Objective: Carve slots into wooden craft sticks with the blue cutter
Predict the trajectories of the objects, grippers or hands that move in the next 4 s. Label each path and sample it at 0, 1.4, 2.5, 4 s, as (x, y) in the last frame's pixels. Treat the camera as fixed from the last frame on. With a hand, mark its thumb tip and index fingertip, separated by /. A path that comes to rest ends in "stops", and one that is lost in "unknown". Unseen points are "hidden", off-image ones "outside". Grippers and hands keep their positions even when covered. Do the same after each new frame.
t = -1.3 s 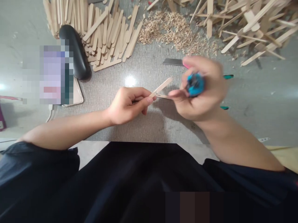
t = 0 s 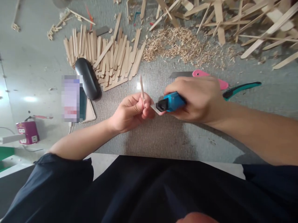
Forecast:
wooden craft stick: (142, 92) (144, 95) (150, 100) (158, 96)
left hand: (153, 99)/(141, 110) (152, 99)/(142, 111) (146, 101)/(141, 108) (144, 103)/(146, 108)
right hand: (157, 109)/(165, 98) (157, 118)/(169, 100) (160, 117)/(164, 104) (166, 110)/(166, 105)

